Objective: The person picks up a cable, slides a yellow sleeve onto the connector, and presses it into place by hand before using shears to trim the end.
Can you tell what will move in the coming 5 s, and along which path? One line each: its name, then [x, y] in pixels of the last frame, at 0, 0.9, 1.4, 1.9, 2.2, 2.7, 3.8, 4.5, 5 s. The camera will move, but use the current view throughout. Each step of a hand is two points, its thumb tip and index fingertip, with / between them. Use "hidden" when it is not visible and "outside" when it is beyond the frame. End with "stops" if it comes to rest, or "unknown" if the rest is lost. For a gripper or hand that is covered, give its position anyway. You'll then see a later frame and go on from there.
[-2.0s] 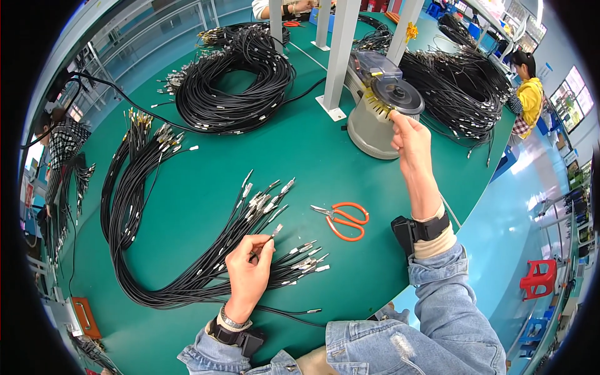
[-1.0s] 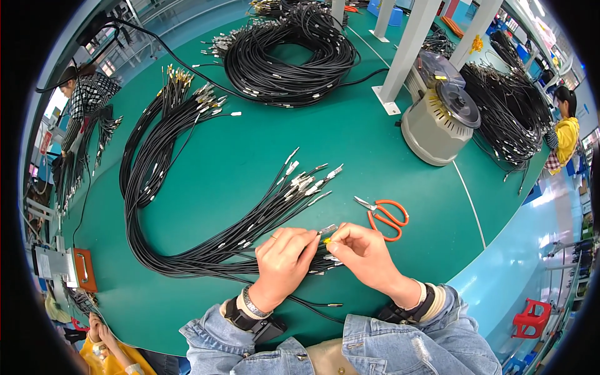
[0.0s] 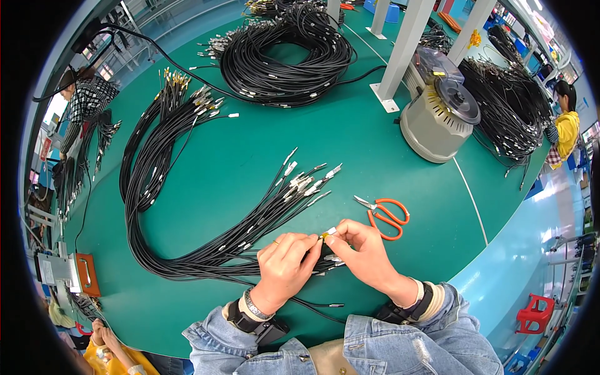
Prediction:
left hand: [315, 242]/[313, 241] [317, 240]/[317, 233] [316, 240]/[310, 240] [314, 240]/[309, 243] [312, 241]/[310, 246] [311, 243]/[315, 254] [318, 245]/[318, 232] [309, 247]/[306, 239] [316, 248]/[310, 241]
right hand: [327, 239]/[329, 243] [325, 242]/[323, 239] [326, 241]/[322, 238] [326, 241]/[322, 239] [326, 242]/[323, 240] [321, 246]/[319, 240] [330, 239]/[324, 234] stops

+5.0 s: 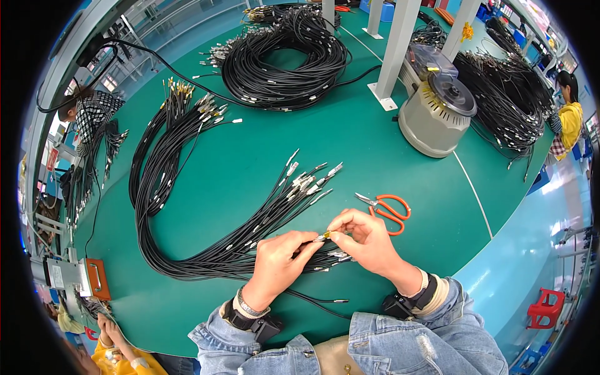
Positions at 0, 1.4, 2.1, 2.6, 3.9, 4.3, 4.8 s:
left hand: [319, 245]/[312, 238] [323, 244]/[318, 236] [324, 246]/[321, 238] [325, 245]/[322, 239] [319, 261]/[314, 256] [333, 242]/[328, 229] [332, 239]/[336, 235]
right hand: [333, 236]/[330, 229] [333, 234]/[332, 236] [331, 237]/[332, 244] [332, 238]/[332, 245] [353, 234]/[354, 228] [351, 229]/[352, 227] [346, 228]/[342, 222]

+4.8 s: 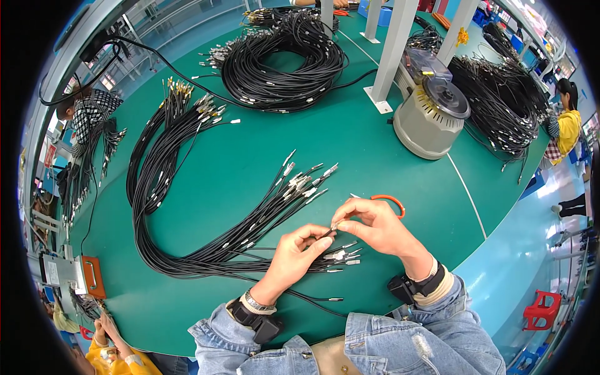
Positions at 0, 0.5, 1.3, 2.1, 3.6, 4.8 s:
orange-handled shears: [382, 201] [382, 201] [376, 209] [370, 263] [369, 260] [366, 257]
black cable with metal connector: [330, 232] [328, 229] [330, 241] [330, 260] stops
left hand: [328, 237]/[331, 234] [325, 236]/[326, 232] [332, 244]/[326, 239] [335, 269]/[325, 261] [336, 272]/[317, 266] [336, 267]/[319, 263]
right hand: [341, 226]/[337, 220] [341, 221]/[336, 217] [380, 211]/[379, 197] [370, 275]/[356, 248] [366, 271]/[351, 256] [365, 263]/[354, 251]

